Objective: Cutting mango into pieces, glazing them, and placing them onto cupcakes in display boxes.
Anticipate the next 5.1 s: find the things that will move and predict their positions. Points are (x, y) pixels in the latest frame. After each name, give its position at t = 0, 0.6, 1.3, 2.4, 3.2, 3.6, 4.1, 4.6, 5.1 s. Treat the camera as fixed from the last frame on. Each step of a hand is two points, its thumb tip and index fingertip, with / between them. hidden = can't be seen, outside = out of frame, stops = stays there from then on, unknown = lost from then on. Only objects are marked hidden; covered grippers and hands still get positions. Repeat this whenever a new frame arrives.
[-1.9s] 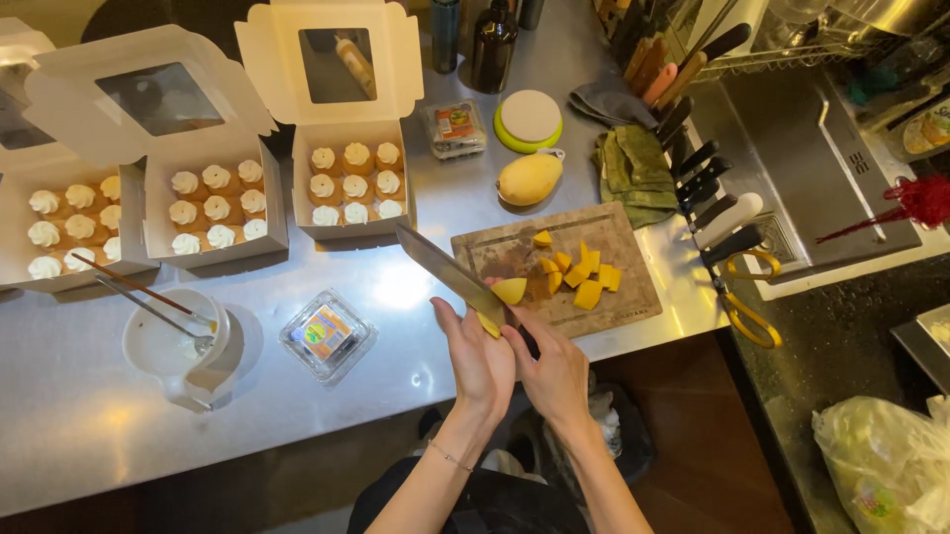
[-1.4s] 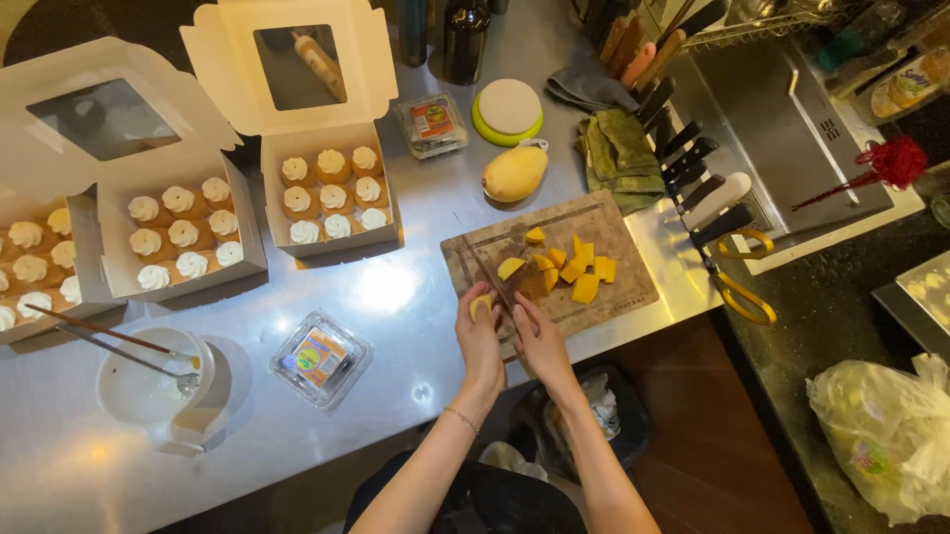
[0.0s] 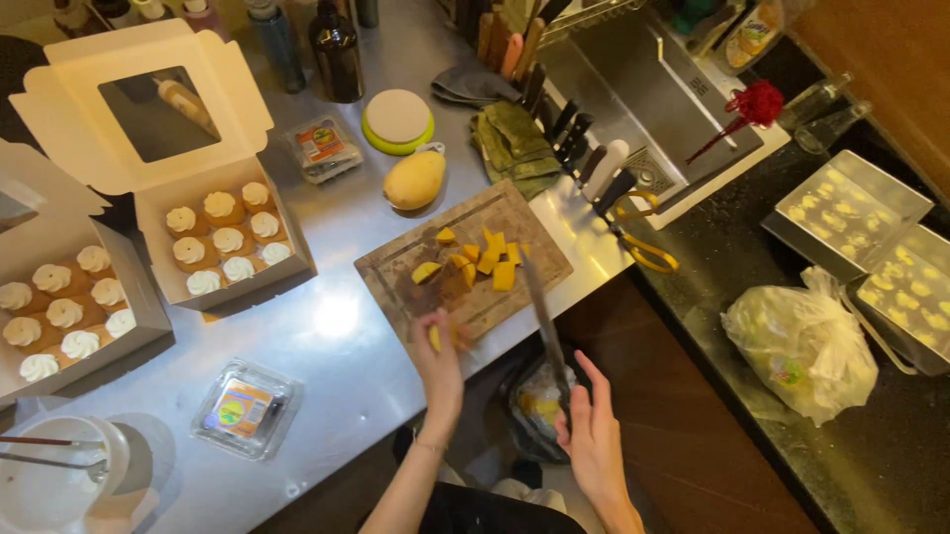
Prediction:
large kitchen knife: (545, 323) (641, 326) (572, 281) (434, 280) (434, 295) (443, 281) (436, 265) (441, 250) (432, 238)
large yellow mango: (414, 179) (414, 179) (414, 179) (400, 210) (414, 221) (429, 226) (444, 217) (442, 212) (456, 213)
pile of mango chunks: (487, 258) (487, 258) (512, 231) (531, 247) stops
left hand: (442, 315)/(449, 317) (470, 285)/(458, 270) (500, 197)/(489, 182) (341, 170)/(423, 164) (359, 195)/(415, 184) (376, 210)/(418, 189) (389, 195)/(440, 181) (392, 201)/(406, 181) (401, 200)/(430, 182)
right hand: (580, 389)/(576, 358) (656, 386)/(662, 355) (574, 338)/(587, 317) (507, 286)/(494, 208) (515, 294)/(495, 202) (522, 279)/(507, 190) (521, 261)/(503, 176) (526, 245)/(508, 166) (525, 241)/(506, 167)

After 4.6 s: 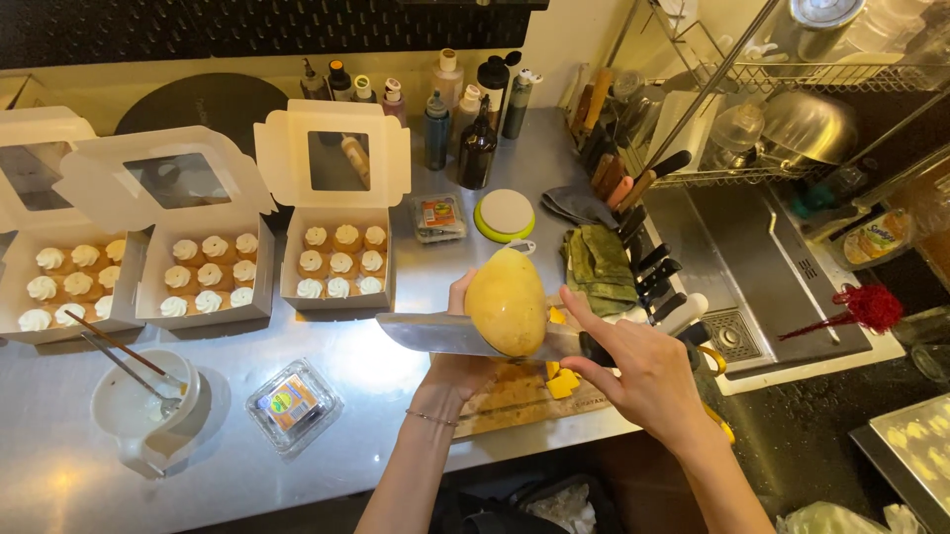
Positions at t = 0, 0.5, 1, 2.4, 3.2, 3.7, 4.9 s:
large kitchen knife: (490, 340) (487, 327) (564, 336) (500, 270) (632, 274) (650, 386) (532, 366)
large yellow mango: (508, 303) (519, 307) (509, 308) (538, 324) (503, 354) (479, 301) (531, 263)
left hand: (468, 284)/(486, 269) (475, 286)/(505, 276) (471, 291)/(493, 269) (496, 290)/(529, 266) (486, 366)/(516, 339) (500, 320)/(458, 311) (492, 374)/(485, 320)
right hand: (563, 362)/(568, 291) (565, 357)/(567, 291) (601, 369)/(601, 302) (599, 326)/(602, 260) (651, 308)/(688, 262) (665, 405)/(679, 387) (546, 417)/(558, 430)

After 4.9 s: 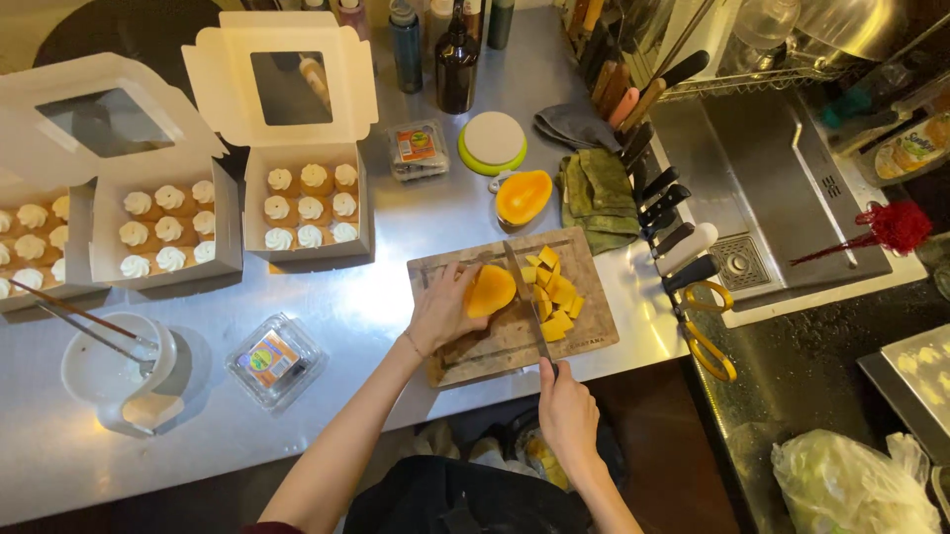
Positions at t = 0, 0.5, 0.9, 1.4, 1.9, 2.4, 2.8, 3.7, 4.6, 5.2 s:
large kitchen knife: (528, 311) (504, 304) (507, 319) (626, 382) (784, 468) (541, 364) (502, 328) (489, 302) (481, 327) (464, 302)
mango cheek with pointed end: (488, 291) (478, 303) (473, 301) (463, 307) (463, 307) (468, 300) (472, 300) (473, 295) (449, 308) (451, 313)
mango end trimming: hidden hidden (496, 300) (565, 380) (637, 464) hidden hidden hidden hidden hidden
left hand: (486, 320)/(478, 263) (478, 335)/(473, 277) (467, 334)/(469, 272) (539, 326)/(534, 300) (629, 481)/(655, 432) (473, 329)/(457, 264) (476, 328)/(472, 275) (478, 322)/(471, 270) (469, 331)/(450, 279) (465, 323)/(438, 283)
right hand: (542, 365)/(555, 377) (516, 339)/(529, 362) (522, 370)/(538, 391) (625, 452)/(611, 457) (772, 532)/(731, 520) (564, 409)/(558, 418) (513, 372)/(529, 390) (501, 339)/(517, 363) (502, 377)/(517, 395) (483, 348)/(496, 367)

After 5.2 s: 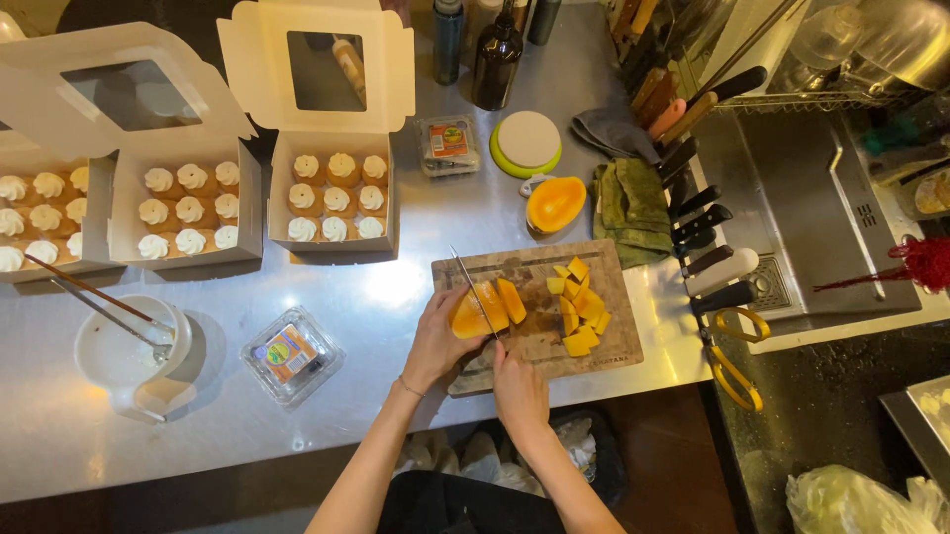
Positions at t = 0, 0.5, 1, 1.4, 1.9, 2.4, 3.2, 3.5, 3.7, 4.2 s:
large kitchen knife: (479, 304) (549, 353) (585, 308) (575, 291) (590, 313) (553, 314) (509, 317) (499, 325) (485, 320) (483, 320)
mango cheek with pointed end: (471, 316) (486, 215) stops
short mango slice: (511, 301) (511, 301) (511, 301) (511, 301) (511, 301) (532, 292) (549, 307) (547, 317) (539, 320) (542, 331)
thick mango slice: (493, 307) (493, 307) (492, 304) (476, 283) stops
strip of mango peel: hidden hidden hidden hidden hidden hidden hidden (554, 330) (545, 339) (539, 358)
left hand: (478, 325)/(452, 284) (499, 237)/(479, 190) (507, 328)/(480, 279) (501, 307)/(463, 264) (534, 315)/(487, 267) (529, 264)/(537, 263) (521, 259)/(540, 277) (523, 263)/(542, 281) (496, 256)/(535, 293) (443, 265)/(604, 318)
right hand: (497, 352)/(509, 371) (575, 422)/(562, 437) (579, 379)/(562, 377) (596, 349)/(561, 348) (606, 373)/(570, 397) (575, 376)/(577, 342) (559, 368)/(572, 320) (560, 380)/(568, 319) (556, 378)/(559, 325) (571, 382)/(565, 332)

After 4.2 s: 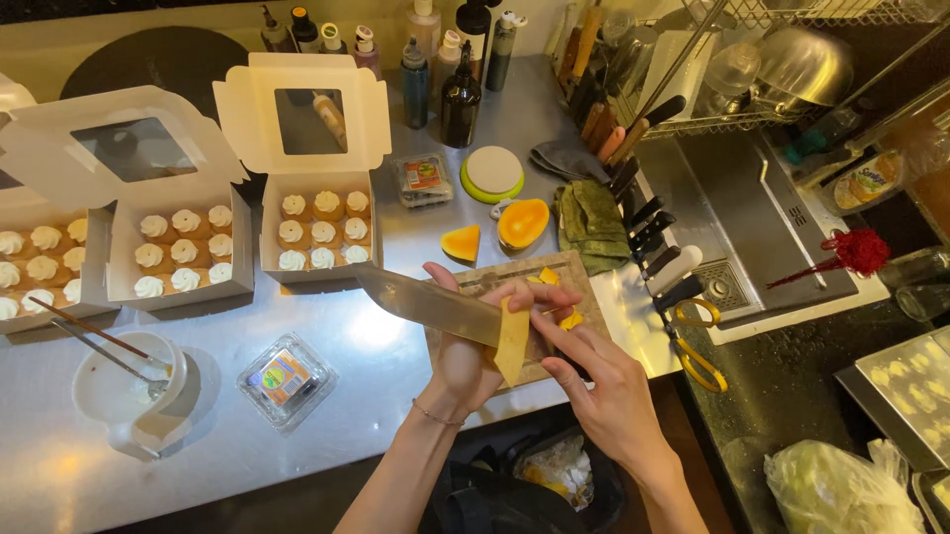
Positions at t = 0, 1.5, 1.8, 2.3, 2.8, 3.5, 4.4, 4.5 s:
large kitchen knife: (460, 316) (534, 357) (535, 357) (634, 439) (676, 448) (585, 286) (561, 296) (561, 296)
short mango slice: (509, 314) (517, 313) (519, 314) (512, 317) (544, 308) hidden hidden hidden
strip of mango peel: (512, 346) (550, 396) (551, 397) (615, 450) hidden hidden hidden hidden
mango cube: hidden hidden hidden hidden hidden hidden (181, 393) (29, 448)
left hand: (420, 266)/(560, 298) (511, 331)/(510, 316) (508, 331)/(511, 316) (515, 330)/(514, 311) (538, 321)/(529, 297) (558, 307)/(564, 302) (165, 413)/(174, 391) outside/(24, 444)
right hand: (542, 363)/(533, 320) (563, 412)/(558, 404) (565, 412)/(560, 404) (648, 478)/(631, 459) (690, 484)/(666, 470) (589, 333)/(599, 310) (378, 328)/(369, 330) (207, 343)/(207, 345)

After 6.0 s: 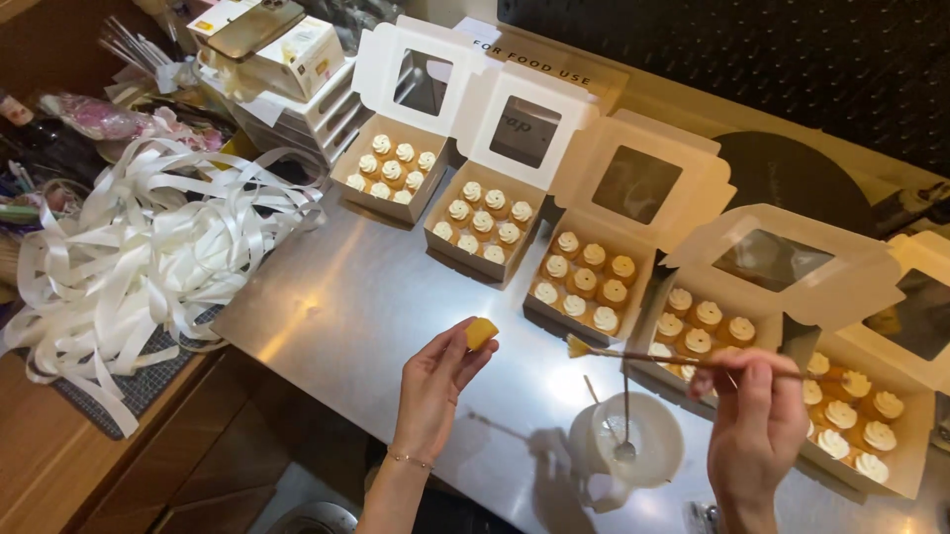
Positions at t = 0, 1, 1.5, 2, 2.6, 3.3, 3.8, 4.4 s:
mango cube: (479, 334) (369, 194) (373, 189) (378, 182) (386, 205) (390, 146) (408, 135) (393, 197)
thin brown glazing brush: (698, 363) (432, 176) (418, 113) (396, 139) outside (566, 338) hidden hidden
left hand: (461, 337)/(478, 320) (354, 196)/(374, 188) (367, 206)/(376, 183) (361, 180)/(385, 179) (371, 205)/(385, 207) (391, 154)/(394, 145) (399, 136)/(402, 129) (383, 198)/(385, 195)
right hand: (757, 366)/(734, 363) (448, 176)/(442, 177) (456, 120)/(451, 131) (432, 167)/(430, 171) outside (395, 143)/(403, 130) (408, 147)/(415, 135) (392, 210)/(399, 200)

